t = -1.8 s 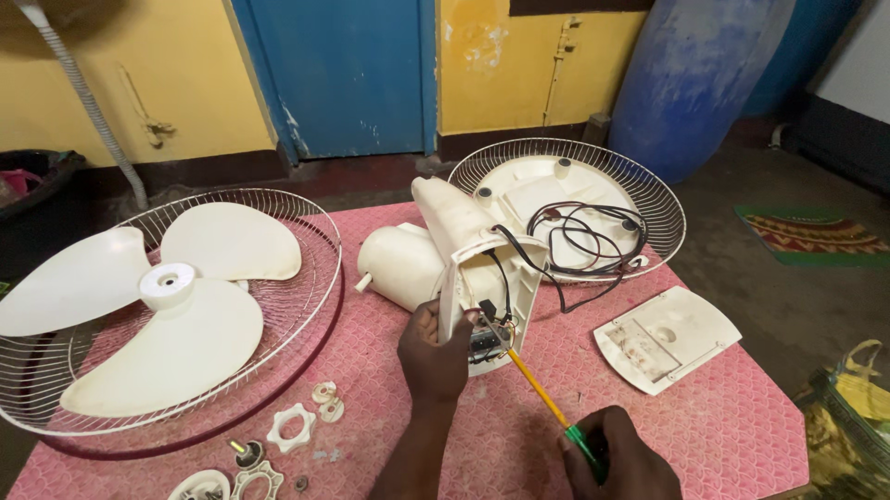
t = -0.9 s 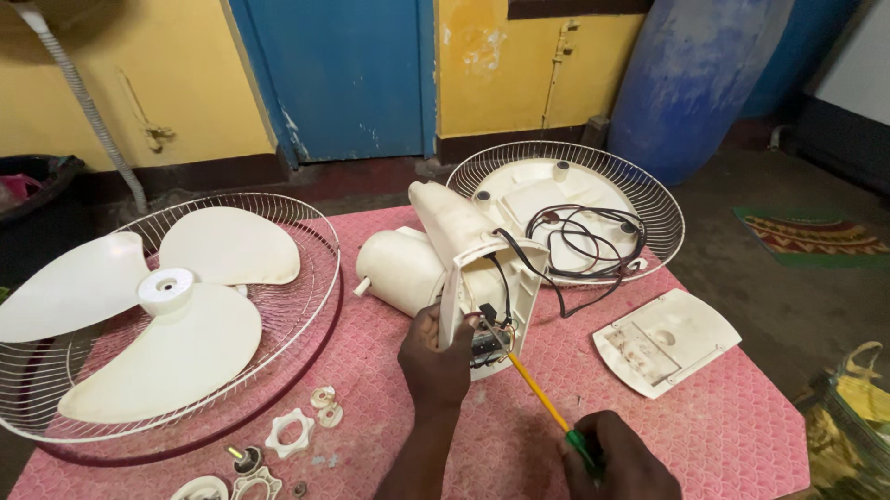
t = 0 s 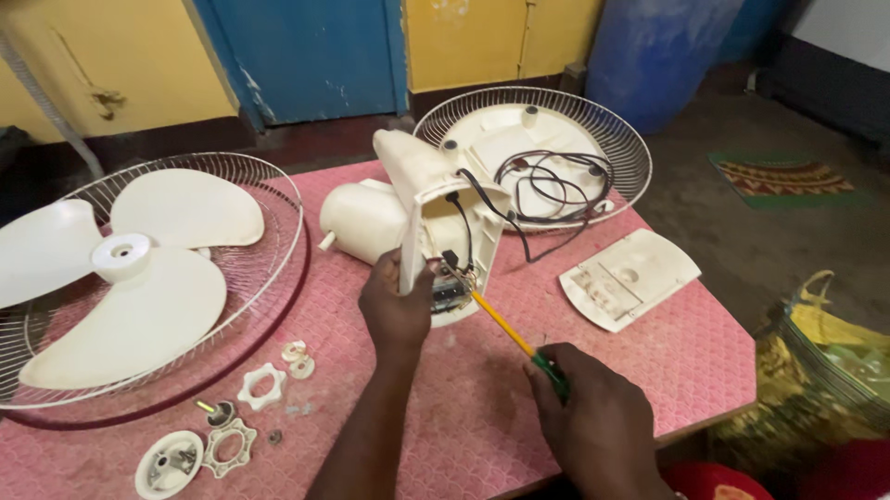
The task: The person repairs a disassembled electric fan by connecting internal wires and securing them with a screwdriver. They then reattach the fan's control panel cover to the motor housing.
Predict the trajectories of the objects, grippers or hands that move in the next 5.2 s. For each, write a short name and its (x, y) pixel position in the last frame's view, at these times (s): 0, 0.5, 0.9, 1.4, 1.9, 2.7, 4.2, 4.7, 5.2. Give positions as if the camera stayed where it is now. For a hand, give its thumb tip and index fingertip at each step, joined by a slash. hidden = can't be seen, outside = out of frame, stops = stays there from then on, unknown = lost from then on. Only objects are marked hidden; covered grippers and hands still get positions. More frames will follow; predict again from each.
yellow screwdriver with green handle: (512, 335) (514, 332) (506, 339) (507, 335) (510, 332) (508, 330) (535, 299) (534, 306) (548, 313)
right hand: (526, 368)/(543, 356) (536, 374)/(550, 362) (523, 367)/(531, 375) (521, 364)/(533, 357) (526, 375)/(545, 362) (524, 368)/(542, 362) (548, 340)/(537, 318) (499, 305)/(505, 298) (445, 264)/(442, 260)

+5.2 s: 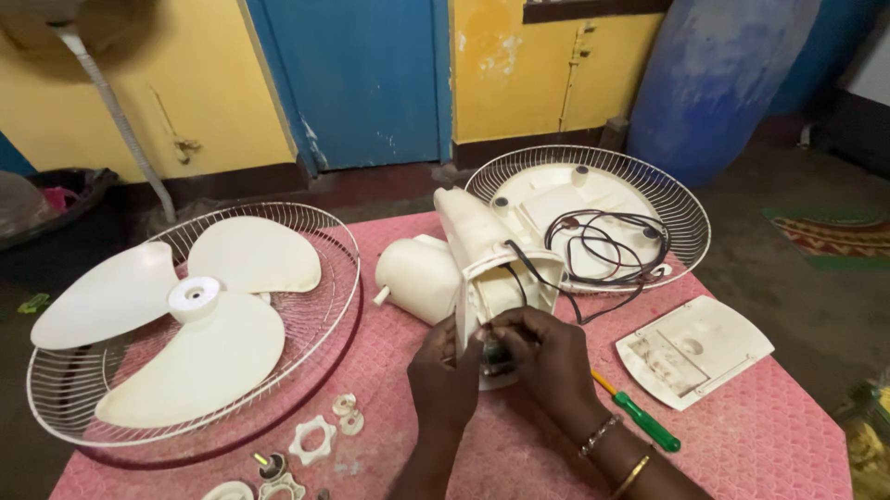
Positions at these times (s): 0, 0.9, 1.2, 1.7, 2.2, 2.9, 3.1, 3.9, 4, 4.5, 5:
left hand: (478, 335)/(464, 316) (480, 336)/(464, 314) (481, 336)/(464, 315) (477, 346)/(438, 320) (480, 355)/(475, 330) (472, 356)/(457, 330) (471, 350)/(452, 320) (471, 350)/(453, 327) (471, 351)/(452, 325) (472, 351)/(452, 326) (471, 351)/(452, 319)
right hand: (499, 331)/(497, 326) (498, 339)/(490, 329) (495, 337)/(494, 330) (492, 338)/(493, 323) (492, 339)/(497, 321) (495, 336)/(497, 329) (491, 339)/(496, 329) stops

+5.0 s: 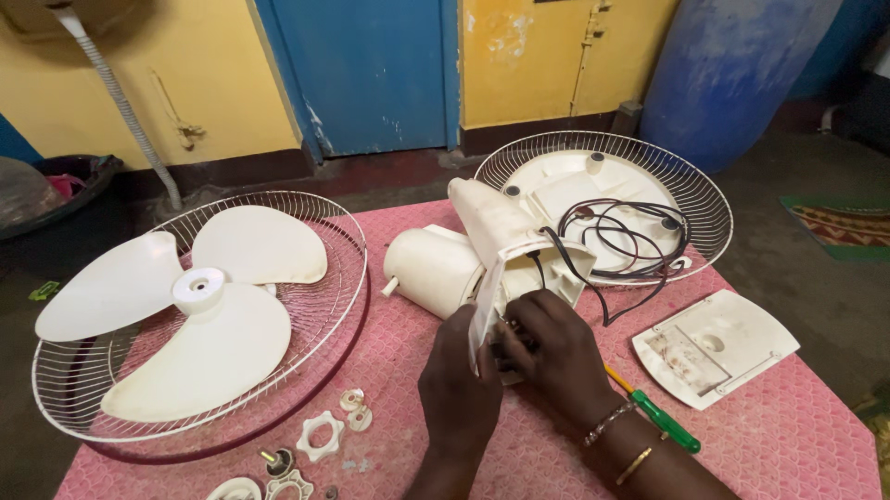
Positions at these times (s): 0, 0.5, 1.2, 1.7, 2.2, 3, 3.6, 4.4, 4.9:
left hand: (486, 342)/(467, 309) (484, 340)/(470, 309) (509, 349)/(492, 322) (516, 350)/(485, 316) (519, 350)/(485, 315) (512, 345)/(490, 316) (505, 348)/(492, 318) (475, 341)/(462, 308) (474, 343)/(461, 303)

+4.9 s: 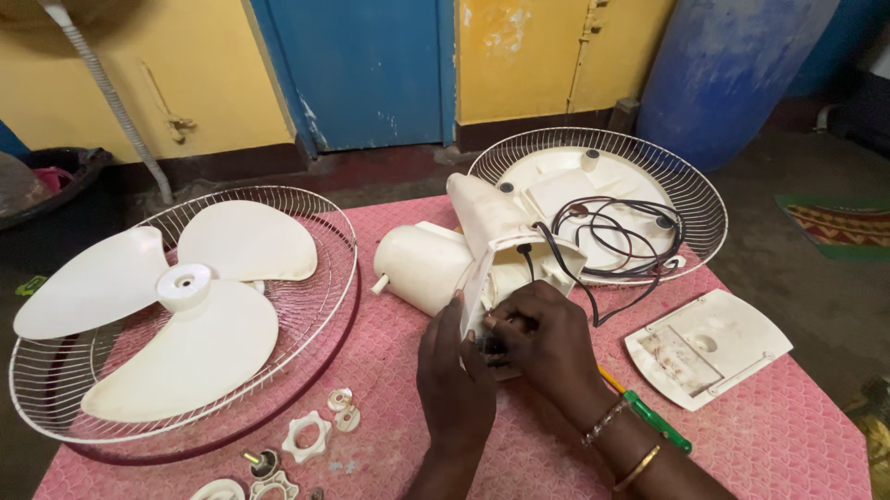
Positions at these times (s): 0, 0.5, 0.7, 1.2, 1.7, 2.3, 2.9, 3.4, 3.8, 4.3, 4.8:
yellow screwdriver with green handle: (624, 392) (624, 392) (624, 392) (624, 392) (624, 392) (624, 392) (624, 392) (616, 379) (656, 393) (588, 408) (579, 411)
left hand: (466, 339)/(453, 298) (481, 323)/(458, 290) (480, 315)/(464, 298) (479, 316)/(462, 297) (481, 314)/(462, 297) stops
right hand: (494, 322)/(499, 316) (496, 316)/(506, 313) (494, 319)/(506, 316) (490, 320)/(508, 316) (493, 320)/(507, 316) (501, 320)/(505, 304) (509, 312)/(510, 300) (627, 408)/(639, 387) (685, 428)/(686, 414) (608, 441)/(621, 411) (599, 446)/(614, 419)

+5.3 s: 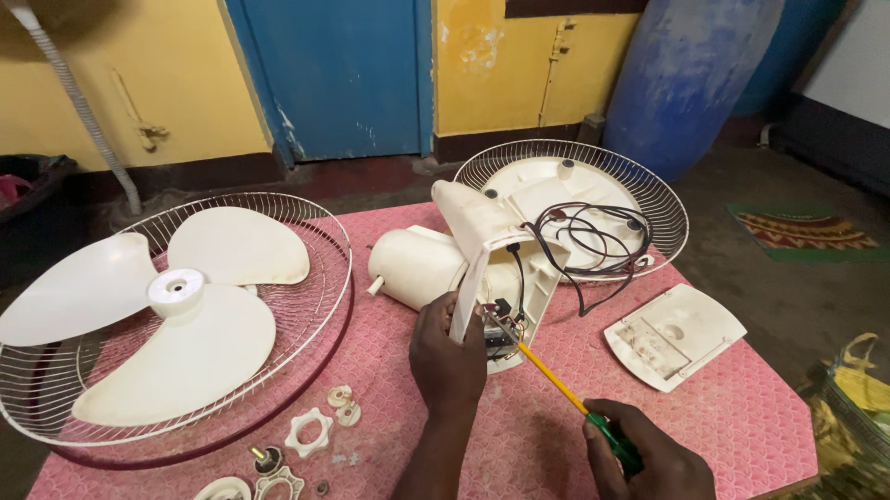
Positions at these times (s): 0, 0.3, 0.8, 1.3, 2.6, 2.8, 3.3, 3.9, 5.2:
yellow screwdriver with green handle: (565, 392) (564, 392) (564, 395) (535, 409) (530, 406) (534, 410) (527, 414) (540, 406) (546, 404)
right hand: (582, 423)/(593, 401) (582, 426)/(595, 404) (586, 428)/(595, 414) (553, 445)/(554, 452) (553, 421)/(537, 451) (541, 431)/(540, 459) (543, 451)/(533, 465) (560, 451)/(563, 450) (594, 449)/(587, 449)

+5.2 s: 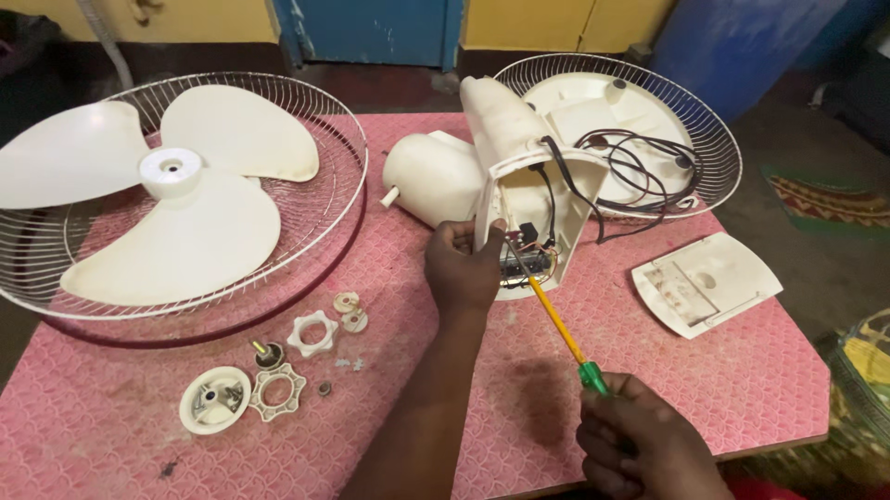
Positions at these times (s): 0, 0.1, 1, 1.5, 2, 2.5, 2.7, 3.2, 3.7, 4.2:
yellow screwdriver with green handle: (565, 333) (563, 334) (562, 343) (598, 324) (580, 329) (585, 323) (569, 332) stops
right hand: (606, 383)/(597, 382) (587, 389)/(593, 383) (593, 390)/(582, 398) (627, 366)/(643, 350) (610, 373)/(610, 372) (617, 365)/(626, 376) (595, 386)/(606, 393) (597, 371)/(600, 383) (603, 371)/(596, 386) (603, 380)/(594, 394)

